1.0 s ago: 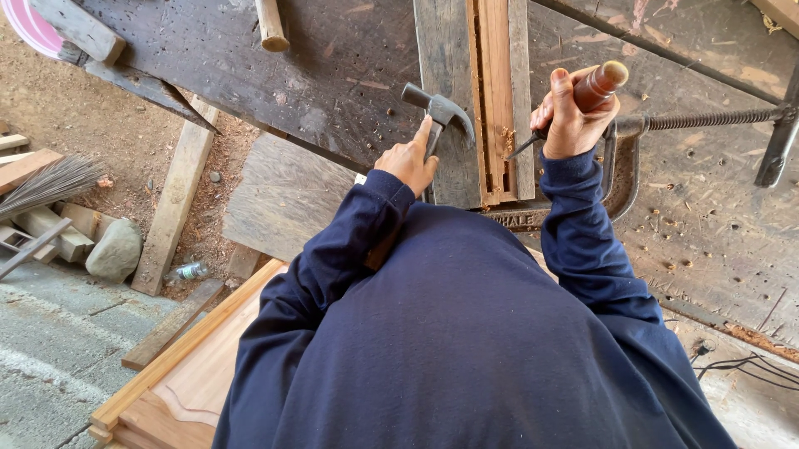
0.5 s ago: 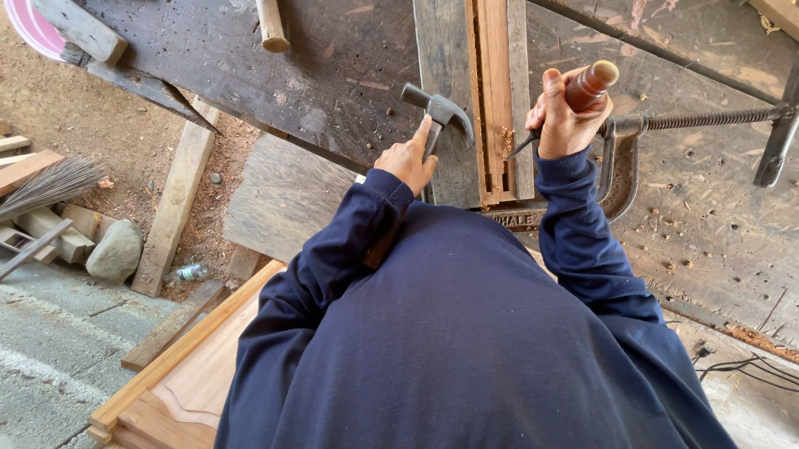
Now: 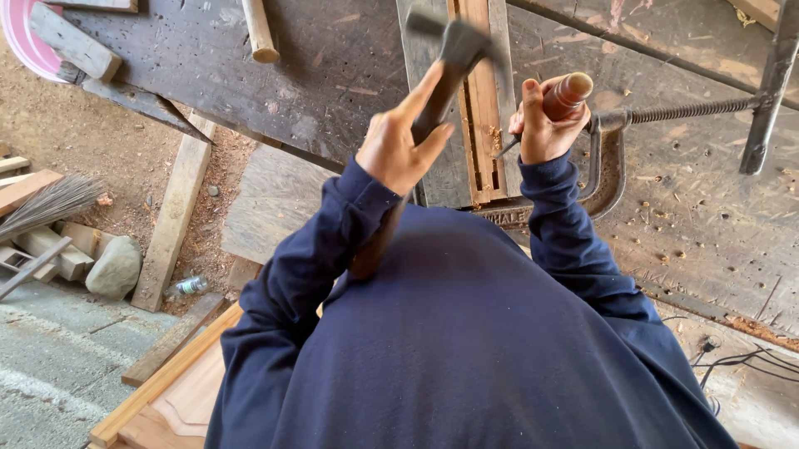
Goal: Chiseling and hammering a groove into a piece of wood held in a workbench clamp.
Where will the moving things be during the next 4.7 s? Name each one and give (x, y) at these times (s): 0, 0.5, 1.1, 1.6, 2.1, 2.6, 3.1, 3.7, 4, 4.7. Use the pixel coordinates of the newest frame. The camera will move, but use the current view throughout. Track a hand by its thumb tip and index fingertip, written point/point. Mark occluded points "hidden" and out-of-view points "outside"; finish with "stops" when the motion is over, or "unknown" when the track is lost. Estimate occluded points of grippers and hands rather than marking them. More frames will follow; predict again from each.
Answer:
claw hammer with dark wooden handle: (428, 118) (539, 140) (539, 151) (592, 118) (453, 121) (412, 129) stops
chisel with red-brown wooden handle: (546, 112) hidden hidden hidden (531, 117) (517, 73) (523, 63) (574, 122) (563, 121) (551, 121)
left hand: (445, 127)/(428, 60) (539, 164)/(571, 81) (547, 169)/(590, 75) (561, 162)/(600, 35) (486, 136)/(481, 62) (422, 138)/(404, 100) (421, 142)/(404, 100) (420, 147)/(404, 96) stops
right hand: (530, 83)/(541, 92) (542, 94)/(552, 93) (519, 100)/(535, 105) (535, 107)/(540, 99) (509, 110)/(524, 97) (500, 44)/(509, 56) (500, 35)/(509, 42) (565, 88)/(577, 97) (551, 88)/(565, 98) (536, 88)/(546, 102)

